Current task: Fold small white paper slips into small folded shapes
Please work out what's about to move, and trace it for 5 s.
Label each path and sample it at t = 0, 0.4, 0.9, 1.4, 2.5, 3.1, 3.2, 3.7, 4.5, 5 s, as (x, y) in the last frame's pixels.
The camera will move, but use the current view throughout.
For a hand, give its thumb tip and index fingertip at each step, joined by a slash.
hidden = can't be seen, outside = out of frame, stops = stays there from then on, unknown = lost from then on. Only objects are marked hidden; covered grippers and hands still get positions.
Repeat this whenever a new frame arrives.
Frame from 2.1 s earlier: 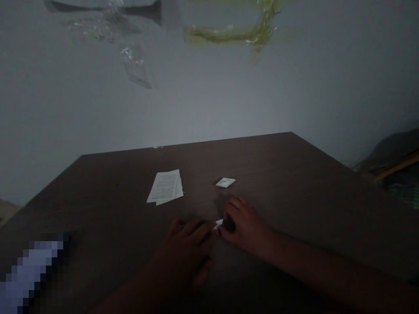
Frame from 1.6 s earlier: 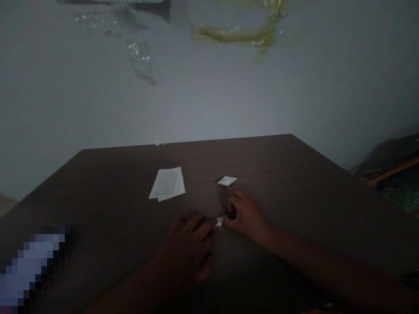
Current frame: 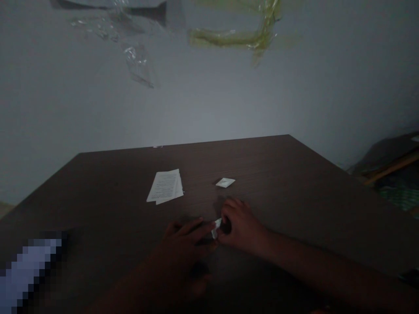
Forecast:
small folded white paper: (217, 227) (213, 227) (206, 230) (212, 225) (215, 230) (214, 227) (213, 227) (214, 228) (215, 224) (214, 227)
left hand: (199, 276)/(219, 247) (203, 244)/(211, 244) (196, 238)/(209, 230) (202, 237)/(206, 233) (216, 237)/(212, 234) (213, 236)/(213, 229) (213, 236)/(214, 228) (209, 233)/(217, 225) (208, 233)/(217, 227) (212, 229)/(205, 229)
right hand: (218, 232)/(223, 226) (226, 214)/(225, 212) (228, 231)/(228, 227) (216, 233)/(218, 233) (214, 235)/(215, 231) (212, 237)/(216, 233) (212, 236)/(216, 232) (214, 229)/(214, 229) (215, 234)/(220, 223) (219, 233)/(218, 220)

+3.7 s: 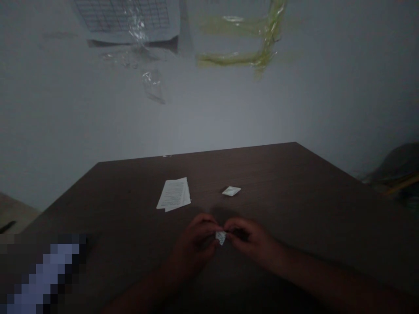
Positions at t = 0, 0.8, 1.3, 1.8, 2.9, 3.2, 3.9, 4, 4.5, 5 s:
small folded white paper: (221, 236) (222, 232) (221, 235) (222, 238) (224, 243) (223, 246) (227, 255) (226, 246) (224, 238) (222, 239)
left hand: (216, 241)/(224, 233) (215, 241)/(224, 236) (219, 238)/(213, 237) (220, 234)/(210, 234) (222, 242)/(221, 249) (222, 245)/(219, 254) (220, 255)/(226, 258) (221, 249)/(226, 251) (222, 250)/(223, 246) (222, 244)/(221, 247)
right hand: (221, 237)/(221, 237) (222, 242)/(227, 231) (226, 241)/(225, 228) (228, 242)/(226, 233) (222, 242)/(222, 249) (220, 247)/(220, 249) (226, 249)/(228, 254) (225, 242)/(228, 247) (224, 246)/(225, 242) (221, 240)/(222, 242)

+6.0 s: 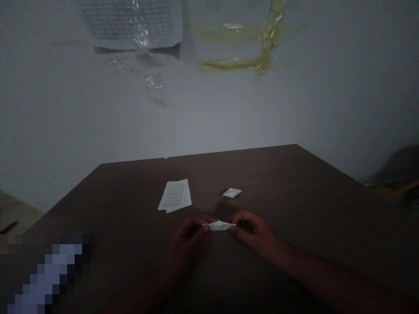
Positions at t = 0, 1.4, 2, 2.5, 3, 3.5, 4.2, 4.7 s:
small folded white paper: (219, 226) (225, 240) (222, 239) (223, 241) (222, 239) (222, 240) (221, 235) (221, 234)
left hand: (211, 224)/(204, 231) (218, 243)/(221, 247) (215, 247)/(224, 252) (214, 256)/(227, 257) (215, 255)/(228, 249) (209, 267)/(227, 247) (214, 248)/(217, 252) (211, 250)/(217, 252)
right hand: (226, 227)/(231, 231) (226, 238)/(229, 234) (224, 237)/(224, 243) (223, 251)/(222, 247) (224, 242)/(218, 233) (217, 261)/(212, 231) (224, 230)/(223, 233) (221, 222)/(225, 224)

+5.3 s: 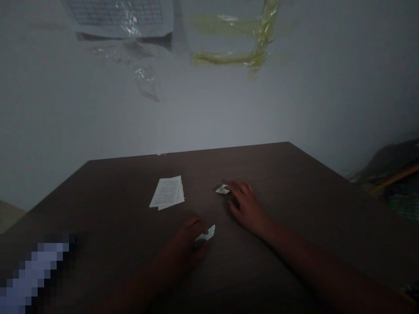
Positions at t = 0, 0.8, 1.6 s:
small folded white paper: (207, 234) hidden (209, 223)
diamond-shaped folded white paper: (223, 189) (218, 210) (209, 237)
right hand: (229, 202)/(221, 190) (220, 218)/(217, 211) (214, 241)/(213, 236)

